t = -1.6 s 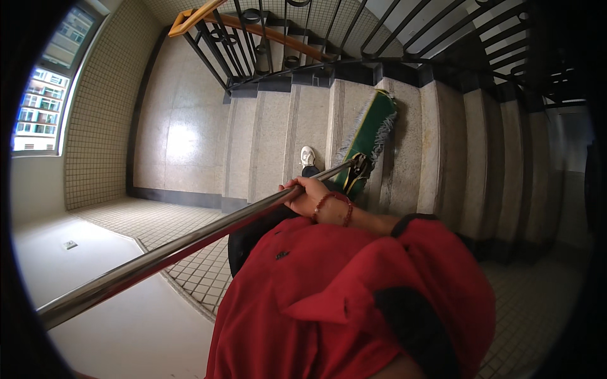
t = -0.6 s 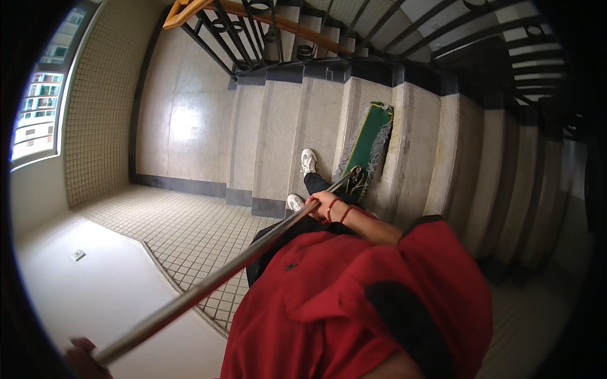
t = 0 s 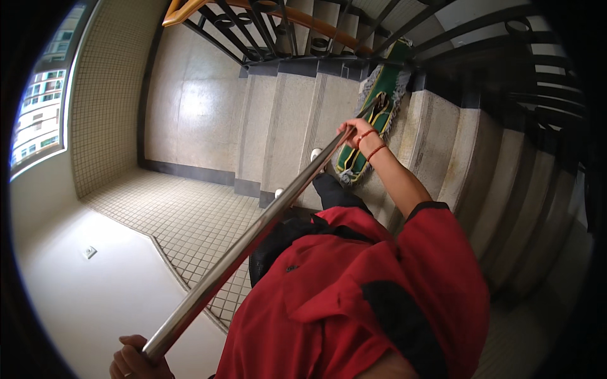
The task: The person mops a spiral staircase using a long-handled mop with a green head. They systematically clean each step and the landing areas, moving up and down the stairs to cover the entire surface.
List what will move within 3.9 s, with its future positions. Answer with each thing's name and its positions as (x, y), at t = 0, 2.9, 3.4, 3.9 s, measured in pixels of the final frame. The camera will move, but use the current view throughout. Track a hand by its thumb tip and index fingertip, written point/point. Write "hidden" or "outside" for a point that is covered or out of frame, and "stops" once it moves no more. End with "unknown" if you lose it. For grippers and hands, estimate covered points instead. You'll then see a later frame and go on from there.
long-handled mop with green head: (380, 99) (311, 146) (282, 207) (282, 136)
right hand: (347, 121)/(349, 125) (285, 158)/(288, 163) (277, 188)/(280, 194) (274, 150)/(278, 153)

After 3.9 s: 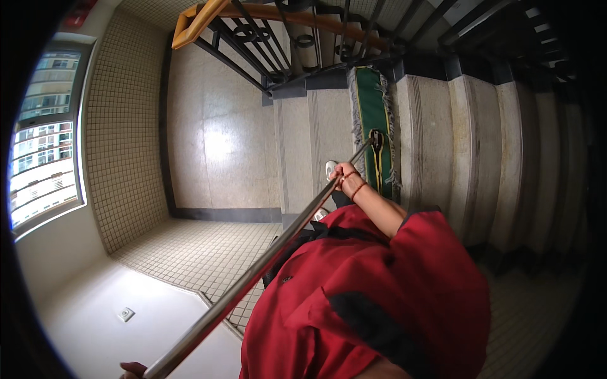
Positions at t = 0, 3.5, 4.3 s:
long-handled mop with green head: (376, 138) (406, 174) (385, 211)
left hand: (121, 362)/(134, 378) (114, 215)/(106, 216) (76, 273)/(78, 281)
right hand: (337, 167)/(343, 170) (349, 142)/(347, 145) (337, 189)/(335, 192)

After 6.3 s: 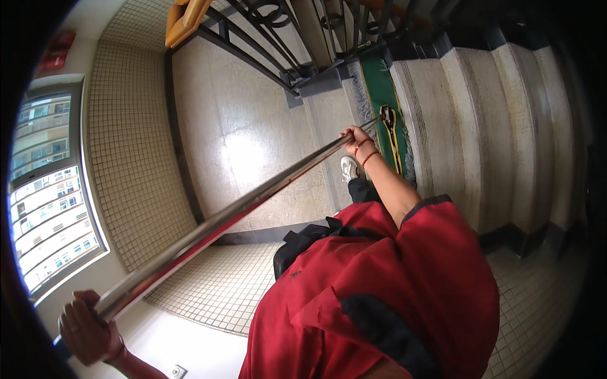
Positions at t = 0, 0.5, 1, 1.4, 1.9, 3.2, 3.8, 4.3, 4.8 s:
long-handled mop with green head: (387, 116) (388, 188) (357, 188) (328, 99) (360, 117) (321, 160) (297, 109) (304, 117) (318, 163)
right hand: (347, 130)/(349, 132) (350, 192)/(351, 195) (340, 193)/(341, 195) (325, 136)/(325, 138) (321, 133)/(320, 135) (294, 169)/(295, 172) (299, 132)/(301, 136) (295, 124)/(296, 127) (306, 163)/(305, 165)

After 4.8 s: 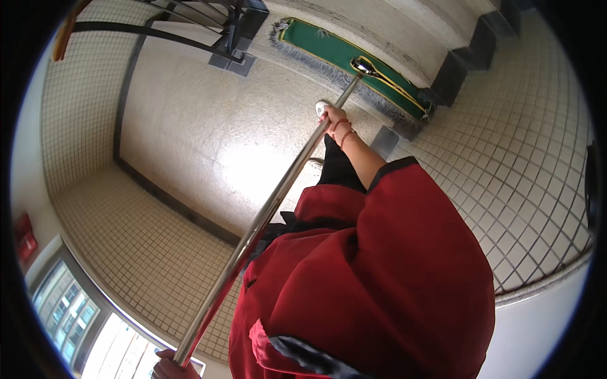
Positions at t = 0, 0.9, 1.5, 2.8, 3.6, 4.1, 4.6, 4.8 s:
long-handled mop with green head: (363, 67) (337, 120) (278, 154) (302, 116) (258, 186) (229, 173) (206, 209) (181, 209)
left hand: (158, 353)/(175, 367) outside (162, 374)/outside (116, 329)/(122, 336) (83, 311)/(87, 316) (27, 251)/(30, 259) (42, 214)/(45, 218) (59, 204)/(61, 209)
right hand: (324, 109)/(326, 113) (281, 179)/(279, 180) (293, 160)/(302, 165) (263, 143)/(264, 148) (244, 174)/(246, 179) (237, 159)/(234, 161) (232, 163)/(229, 165) (211, 166)/(210, 169)

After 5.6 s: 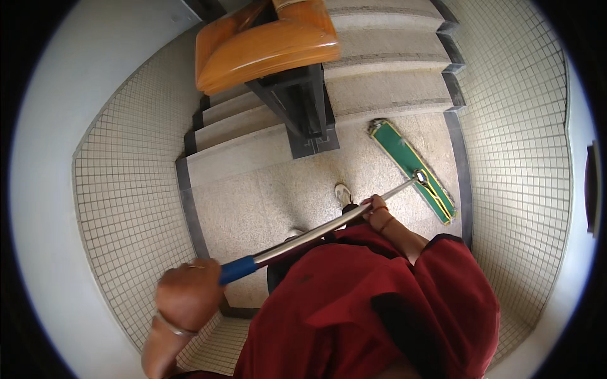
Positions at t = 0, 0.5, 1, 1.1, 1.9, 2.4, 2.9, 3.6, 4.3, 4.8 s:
long-handled mop with green head: (420, 177) (335, 202) (386, 180) (405, 176) (475, 154) (385, 184) (420, 180) (495, 200) (484, 249) (391, 278)
left hand: (218, 283)/(209, 279) (130, 257)/(125, 251) (165, 258)/(162, 252) (183, 250)/(180, 246) (325, 201)/(321, 193) (156, 233)/(152, 227) (194, 217)/(191, 216) (355, 160)/(365, 153) (344, 271)/(346, 262) (152, 251)/(154, 245)
right hand: (371, 197)/(365, 201) (268, 216)/(267, 217) (293, 217)/(290, 218) (316, 211)/(313, 211) (411, 179)/(408, 180) (280, 207)/(278, 209) (315, 194)/(315, 196) (428, 177)/(425, 179) (416, 246)/(413, 248) (286, 243)/(287, 248)

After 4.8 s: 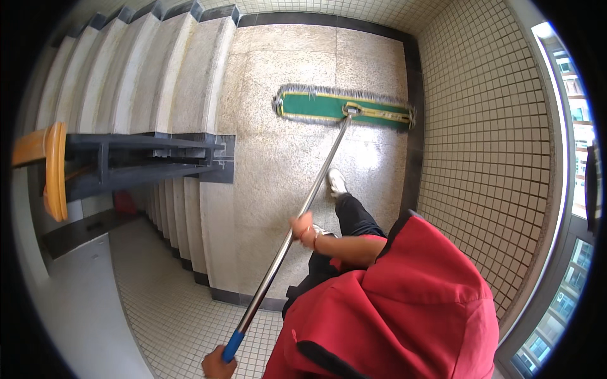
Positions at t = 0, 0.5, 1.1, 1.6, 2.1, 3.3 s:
long-handled mop with green head: (352, 110) (366, 110) (414, 52) (417, 154) (394, 229) (440, 157)
left hand: (232, 357)/(228, 353) (291, 364)/(287, 359) (420, 240)/(404, 225) (343, 365)/(333, 352) outside (399, 333)/(393, 330)
right hand: (290, 220)/(299, 221) (324, 232)/(326, 232) (387, 112)/(388, 112) (359, 216)/(359, 221) (337, 311)/(338, 313) (388, 205)/(389, 201)

